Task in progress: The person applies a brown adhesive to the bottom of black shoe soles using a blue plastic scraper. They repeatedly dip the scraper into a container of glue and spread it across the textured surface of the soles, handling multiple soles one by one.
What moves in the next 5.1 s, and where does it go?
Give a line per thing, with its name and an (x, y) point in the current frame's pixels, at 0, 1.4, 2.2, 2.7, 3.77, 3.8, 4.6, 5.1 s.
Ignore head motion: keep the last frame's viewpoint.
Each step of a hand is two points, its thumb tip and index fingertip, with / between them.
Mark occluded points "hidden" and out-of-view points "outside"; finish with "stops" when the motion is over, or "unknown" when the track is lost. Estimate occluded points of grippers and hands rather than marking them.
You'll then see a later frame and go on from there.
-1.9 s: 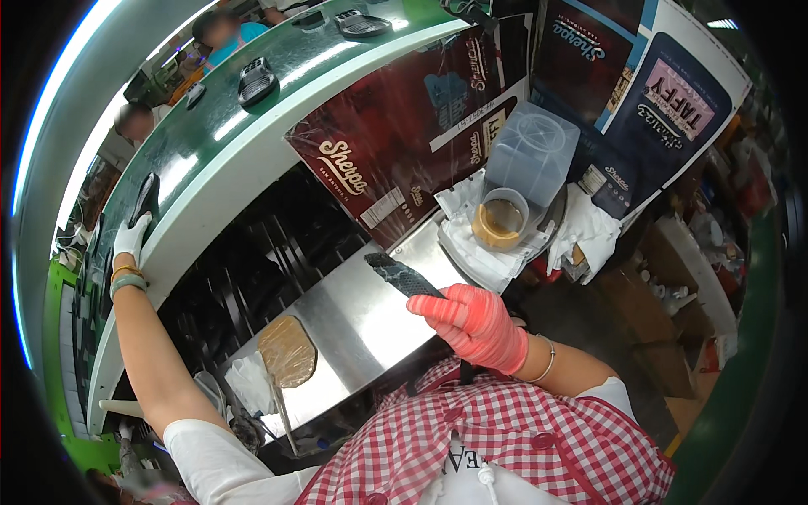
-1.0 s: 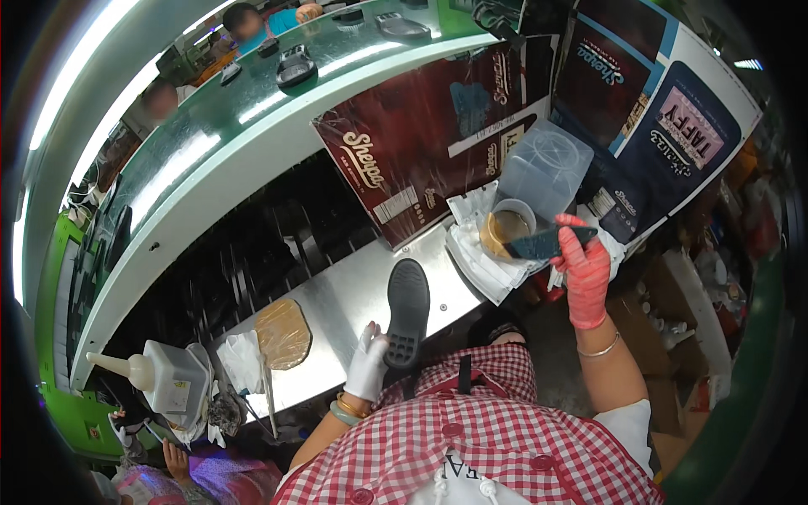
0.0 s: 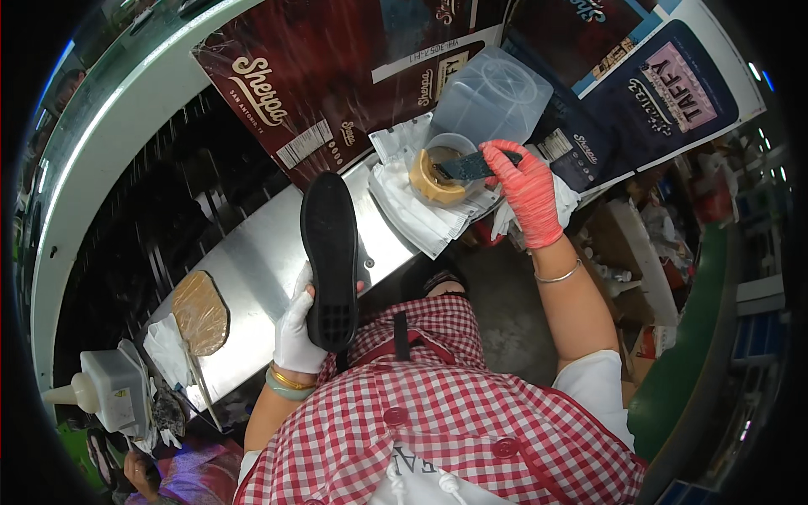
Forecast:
blue textured plastic scraper: (475, 165) (350, 304) (336, 328) (320, 331) (485, 169) (486, 169) (401, 252) (381, 265)
black shoe sole: (331, 260) (316, 251) (360, 290) (370, 324) (269, 271) (289, 275) (324, 243) (335, 248)
left hand: (305, 283)/(322, 253) (256, 276)/(308, 239) (287, 267)/(363, 265) (302, 266)/(378, 294) (232, 283)/(271, 253) (238, 285)/(280, 260) (285, 285)/(339, 263) (301, 310)/(362, 270)
right hand: (488, 153)/(483, 151) (363, 288)/(357, 280) (338, 303)/(336, 305) (307, 316)/(315, 315) (508, 156)/(500, 155) (505, 156)/(498, 156) (451, 210)/(426, 213) (421, 248)/(400, 238)

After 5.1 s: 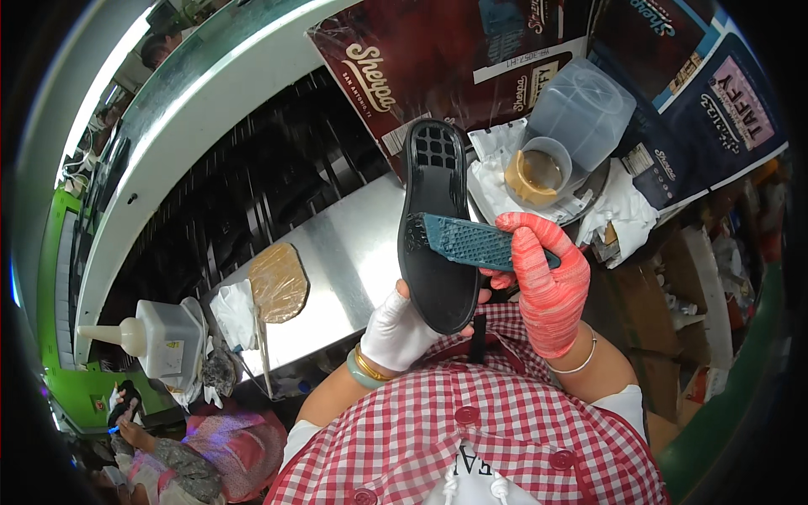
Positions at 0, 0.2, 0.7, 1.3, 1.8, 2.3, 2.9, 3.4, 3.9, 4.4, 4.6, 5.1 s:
blue textured plastic scraper: (482, 245) (499, 224) (504, 227) (469, 295) (427, 307) (358, 287) (387, 267) (417, 249) (399, 278) (448, 205) (447, 217) (440, 250)
black shoe sole: (437, 227) (442, 229) (445, 240) (439, 240) (439, 263) (398, 291) (400, 282) (399, 281) (393, 286) (202, 65) (252, 13) (252, 13)
left hand: (397, 280)/(457, 254) (404, 296)/(461, 264) (409, 304)/(461, 272) (377, 276)/(442, 263) (371, 266)/(430, 268) (354, 260)/(386, 286) (357, 251)/(378, 289) (362, 250)/(379, 290) (340, 266)/(373, 295) (137, 125)/(194, 90) (215, 57)/(254, 47) (114, 157)/(112, 157)
right hand: (521, 231)/(502, 222) (542, 209)/(520, 199) (539, 202)/(517, 205) (492, 272)/(478, 272) (440, 283)/(432, 285) (356, 270)/(362, 274) (385, 250)/(391, 255) (428, 243)/(424, 238) (441, 309)/(425, 282) (480, 258)/(479, 224) (467, 267)/(472, 244) (452, 284)/(459, 262)

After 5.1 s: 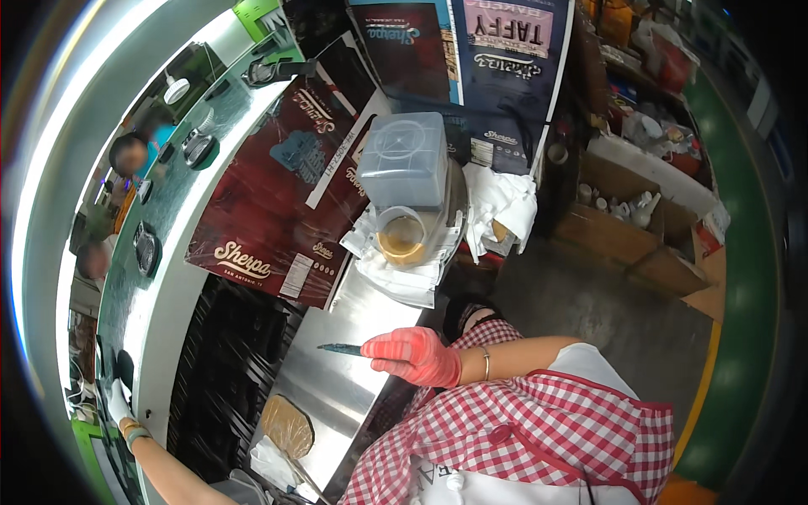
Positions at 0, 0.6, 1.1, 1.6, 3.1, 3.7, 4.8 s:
blue textured plastic scraper: (353, 350) (425, 221) (416, 222) (366, 343) (359, 403) (343, 411) (417, 228)
black shoe sole: (124, 375) (260, 390) (340, 365) (352, 360) (378, 363) (398, 388) (363, 387)
left hand: (115, 381)/(112, 381) (292, 412)/(273, 388) (328, 390)/(344, 364) (311, 398)/(342, 358) (315, 382)/(362, 351) (328, 374)/(390, 371) (336, 419)/(361, 396)
right hand: (378, 366)/(370, 350) (427, 205)/(428, 203) (416, 203)/(417, 205) (368, 308)/(366, 310) (353, 385)/(354, 386) (331, 403)/(341, 401) (416, 209)/(420, 206)

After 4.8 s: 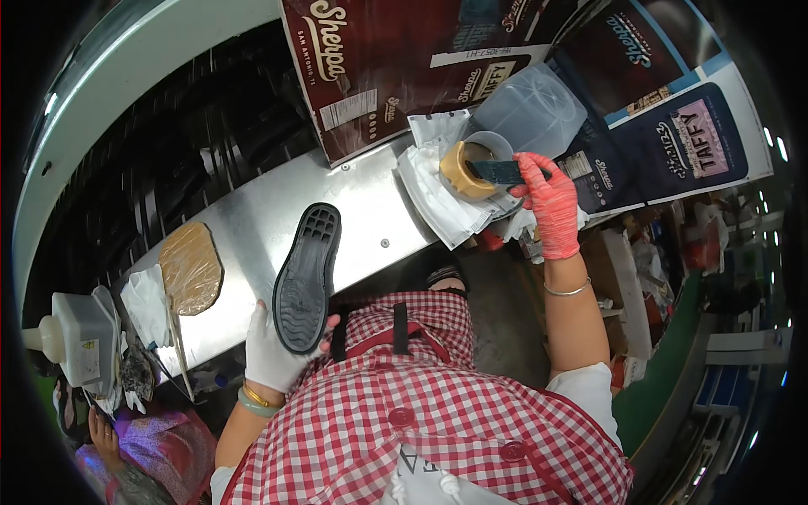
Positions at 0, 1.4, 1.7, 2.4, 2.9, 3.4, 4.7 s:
blue textured plastic scraper: (502, 172) (346, 224) (352, 209) (342, 281) (323, 307) (275, 300) (347, 253)
black shoe sole: (307, 278) (298, 251) (308, 260) (310, 239) (318, 244) (313, 289) (318, 274)
left hand: (259, 299)/(306, 289) (278, 327)/(315, 268) (287, 332)/(325, 277) (261, 284)/(311, 247) (254, 266)/(306, 248) (263, 261)/(303, 279) (268, 235)/(295, 276)
right hand: (525, 159)/(518, 157) (374, 201)/(359, 196) (383, 184)/(365, 188) (363, 254)/(350, 256) (338, 287)/(328, 284) (272, 277)/(274, 279) (364, 257)/(354, 242)

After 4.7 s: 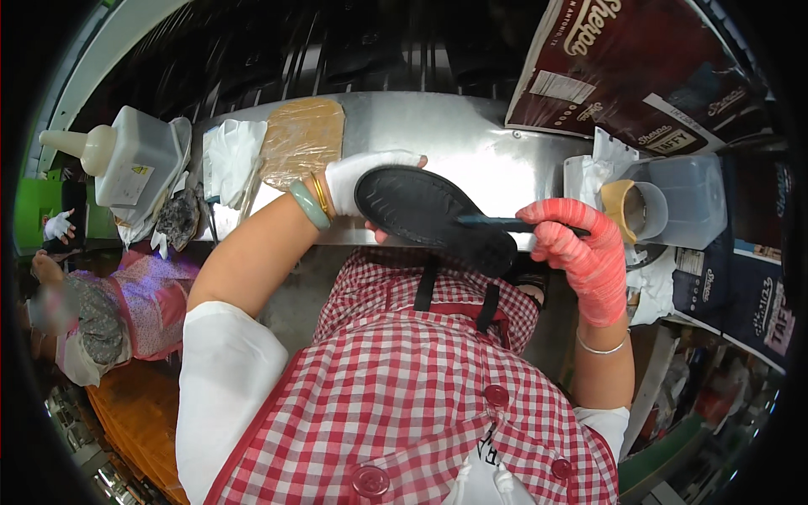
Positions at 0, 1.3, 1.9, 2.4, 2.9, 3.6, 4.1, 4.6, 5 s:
blue textured plastic scraper: (515, 225) (611, 207) (608, 205) (601, 205) (595, 228) (652, 228) (653, 234) (581, 247) (549, 234)
black shoe sole: (434, 217) (335, 256) (338, 206) outside hidden hidden hidden hidden hidden
black shoe sole: hidden hidden hidden hidden hidden (181, 26) (479, 189) (481, 191) (490, 196)
left hand: (418, 154)/(421, 209) (317, 300)/(286, 231) (303, 261)/(246, 151) unknown
right hand: (532, 239)/(526, 218) (656, 245)/(642, 217) (644, 233)/(635, 212) (645, 224)/(633, 213) (634, 240)/(624, 232) (669, 232)/(662, 225) (673, 234)/(665, 229) (633, 242)/(612, 229) (587, 226)/(569, 215)

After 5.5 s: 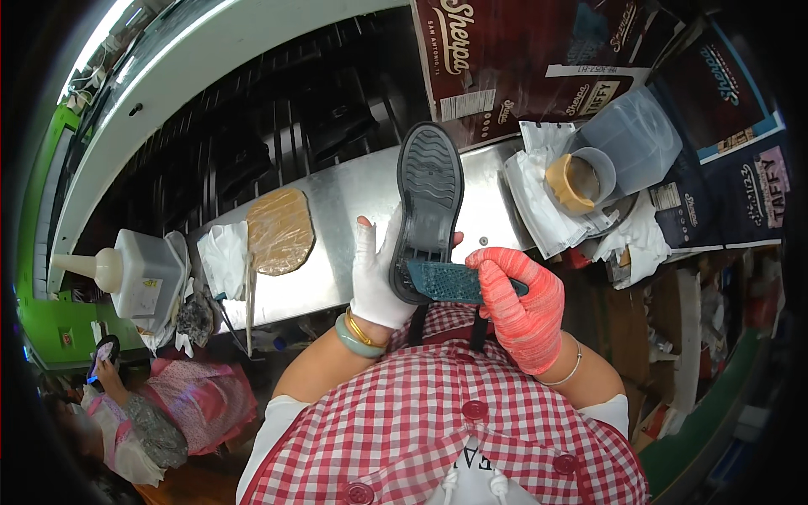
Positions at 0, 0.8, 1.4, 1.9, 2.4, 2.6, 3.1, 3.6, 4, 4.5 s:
blue textured plastic scraper: (460, 282) (435, 293) (464, 299) (613, 190) (602, 192) (595, 202) (465, 248) (491, 217) (489, 234) (457, 281)
black shoe sole: (425, 212) (454, 297) (445, 308) (370, 197) (409, 245) (409, 231) (417, 219) (423, 224) (425, 230) (421, 220)
left hand: (354, 220)/(425, 201) (408, 222)/(475, 261) (400, 223)/(459, 279) (337, 220)/(378, 196) (364, 257)/(411, 255) (365, 249)/(411, 240) (368, 256)/(421, 227) (384, 290)/(436, 246) (386, 288)/(440, 251) (367, 250)/(424, 230)
right hand: (482, 271)/(473, 262) (438, 263)/(436, 268) (487, 279)/(478, 279) (644, 190)/(634, 184) (622, 183)/(614, 182) (629, 190)/(615, 190) (503, 232)/(480, 223) (525, 205)/(506, 193) (521, 212)/(501, 209) (479, 267)/(466, 261)

